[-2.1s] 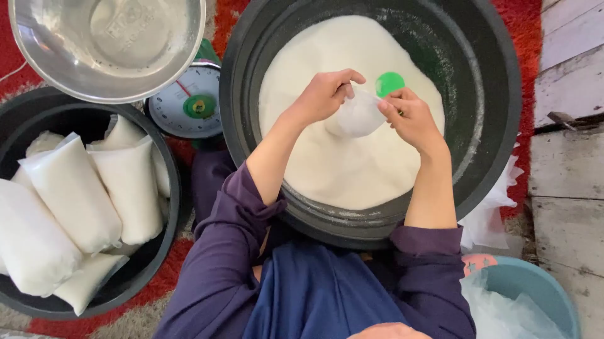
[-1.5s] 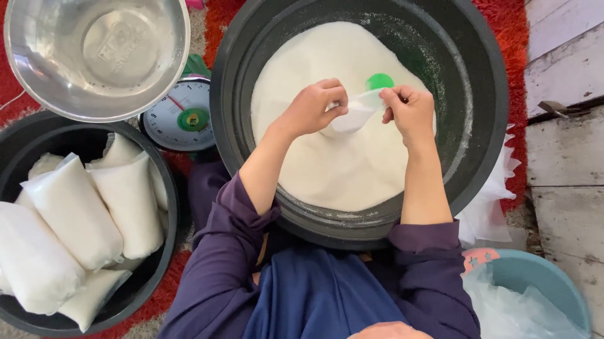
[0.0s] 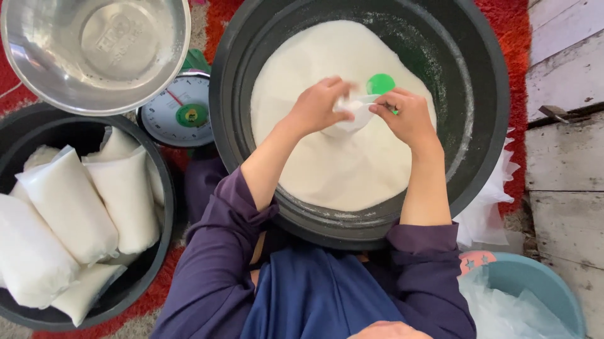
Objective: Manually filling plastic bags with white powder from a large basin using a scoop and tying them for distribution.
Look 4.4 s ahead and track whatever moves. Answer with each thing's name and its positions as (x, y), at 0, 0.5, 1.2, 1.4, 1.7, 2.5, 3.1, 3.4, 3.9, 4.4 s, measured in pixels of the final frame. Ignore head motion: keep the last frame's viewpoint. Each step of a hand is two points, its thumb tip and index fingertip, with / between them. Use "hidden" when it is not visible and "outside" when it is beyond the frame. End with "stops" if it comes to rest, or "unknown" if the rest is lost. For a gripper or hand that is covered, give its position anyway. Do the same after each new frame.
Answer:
left hand: (354, 122)/(347, 97) (354, 108)/(352, 101) (357, 105)/(352, 103) (357, 97)/(351, 101) (352, 94)/(351, 103) (354, 103)/(353, 95) (358, 110)/(356, 94) (351, 108)/(346, 107) (346, 115)/(347, 106) (328, 113)/(348, 107)
right hand: (373, 109)/(376, 106) (377, 110)/(380, 103) (376, 100)/(376, 104) (365, 121)/(374, 104) (375, 103)/(374, 99) (370, 103)/(369, 109) (369, 105)/(366, 108) (364, 110)/(363, 104) (363, 108)/(361, 109) (362, 115)/(362, 112)

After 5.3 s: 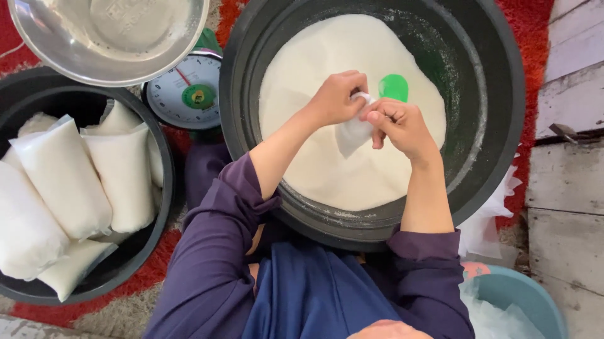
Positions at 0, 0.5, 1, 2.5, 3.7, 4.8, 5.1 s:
small plastic bag of white powder: (354, 129) (364, 112) (357, 122) (360, 125) (363, 120) stops
left hand: (360, 101)/(362, 96) (368, 95)/(369, 102) (371, 107)/(364, 109) (361, 111)/(368, 94) (348, 117)/(351, 112) (345, 122)/(353, 122) (358, 122)/(359, 120)
right hand: (369, 113)/(378, 135) (398, 88)/(392, 107) (379, 100)/(378, 109) (378, 110)/(369, 110) (382, 105)/(380, 105) (381, 98)/(379, 98) (379, 101)/(382, 102)

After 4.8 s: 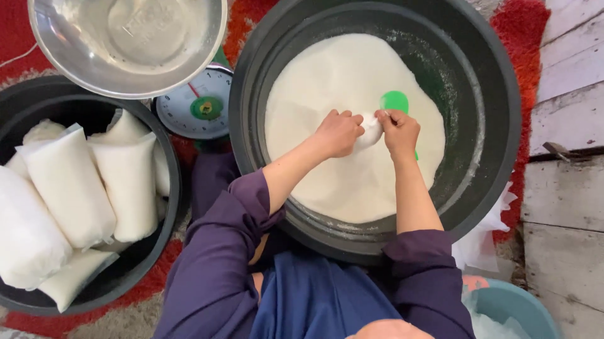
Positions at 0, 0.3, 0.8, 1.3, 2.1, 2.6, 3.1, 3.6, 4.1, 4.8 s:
small plastic bag of white powder: (368, 131) (367, 134) (367, 140) (362, 138) (361, 141) (362, 143) (364, 138) (358, 131) (353, 111) (362, 138)
left hand: (347, 135)/(354, 136) (359, 136)/(360, 134) (375, 132)/(371, 135) (369, 122)/(364, 108) (364, 131)/(364, 111) (366, 135)/(366, 125) (361, 133)/(356, 130) (352, 108)/(350, 105) (346, 75)/(360, 92) (378, 144)/(363, 97)
right hand: (381, 114)/(380, 114) (379, 116)/(382, 117) (385, 114)/(387, 114) (378, 124)/(377, 117) (372, 126)/(372, 120) (376, 129)/(372, 130) (376, 126)/(378, 119) (357, 149)/(362, 114) (341, 140)/(359, 104) (458, 102)/(461, 77)

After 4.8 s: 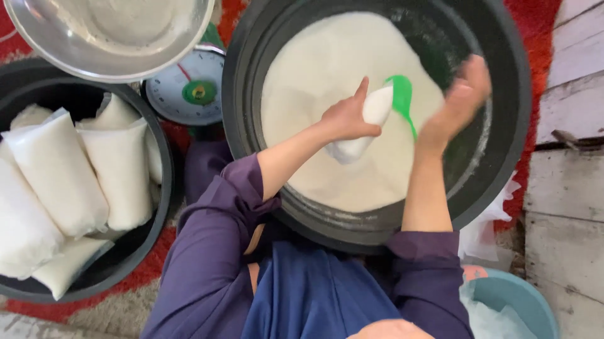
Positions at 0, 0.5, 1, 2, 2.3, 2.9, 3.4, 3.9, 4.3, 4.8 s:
small plastic bag of white powder: (361, 125) (365, 120) (365, 122) (359, 115) (341, 116) outside (127, 215) stops
clear plastic bag: hidden hidden hidden hidden hidden hidden hidden hidden (516, 170) (450, 96)
left hand: (379, 132)/(364, 82) (377, 127)/(365, 77) (379, 132)/(375, 76) (370, 119)/(365, 70) (354, 124)/(348, 63) (48, 204)/outside (121, 168)/(104, 151) (159, 174)/(152, 156) (186, 161)/(183, 142) (382, 74)/(386, 67)
right hand: (466, 87)/(470, 59) (395, 83)/(375, 78) (406, 79)/(384, 84) (407, 89)/(408, 76) (387, 98)/(404, 81) (372, 100)/(379, 88) (411, 102)/(417, 81) (512, 176)/(515, 179) (536, 175)/(531, 183) (464, 111)/(461, 92)

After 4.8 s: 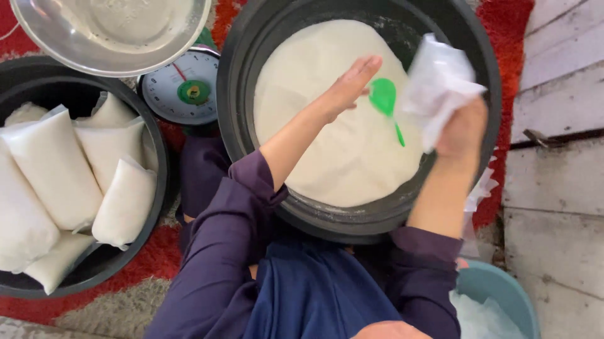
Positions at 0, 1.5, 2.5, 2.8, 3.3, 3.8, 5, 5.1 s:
green plastic scoop: (382, 95) (382, 95) (387, 74) (360, 99) (387, 67) (389, 64) (374, 62) (382, 67)
clear plastic bag: (440, 85) (369, 94) (346, 62) (349, 57) (350, 56) (357, 89) (348, 73) (347, 71)
left hand: (374, 62)/(378, 58) (359, 89)/(358, 81) (334, 61)/(346, 52) (331, 61)/(344, 47) (332, 74)/(339, 62) (345, 99)/(349, 88) (337, 78)/(340, 48) (334, 72)/(337, 43)
right hand: (453, 98)/(450, 80) (378, 89)/(375, 88) (402, 108)/(406, 96) (373, 118)/(370, 114) (418, 99)/(410, 96) (428, 98)/(423, 92) (406, 104)/(408, 86) (416, 107)/(418, 90)

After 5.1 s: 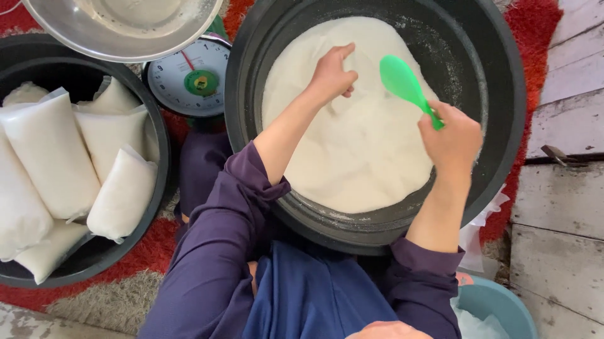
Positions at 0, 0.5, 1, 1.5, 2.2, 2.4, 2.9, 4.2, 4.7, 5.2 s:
green plastic scoop: (399, 77) (336, 136) (379, 109) (397, 66) (373, 97) (335, 120) (316, 151) (388, 70) (392, 66) (323, 135)
clear plastic bag: (361, 77) (362, 88) (359, 81) (366, 83) (345, 86) (350, 89) (358, 85) (363, 86) (361, 85) (359, 93)
left hand: (349, 77)/(353, 48) (346, 78)/(357, 80) (344, 79)/(359, 57) (356, 86)/(362, 58) (338, 77)/(351, 56) (336, 76)/(351, 68) (339, 82)/(362, 62) (354, 93)/(364, 61) (349, 89)/(361, 60) (344, 83)/(359, 69)
right hand: (429, 120)/(432, 102) (352, 146)/(352, 149) (423, 136)/(412, 130) (420, 113)/(413, 106) (413, 132)/(409, 115) (377, 143)/(371, 128) (330, 153)/(326, 151) (407, 117)/(405, 105) (411, 114)/(417, 99) (351, 147)/(346, 136)

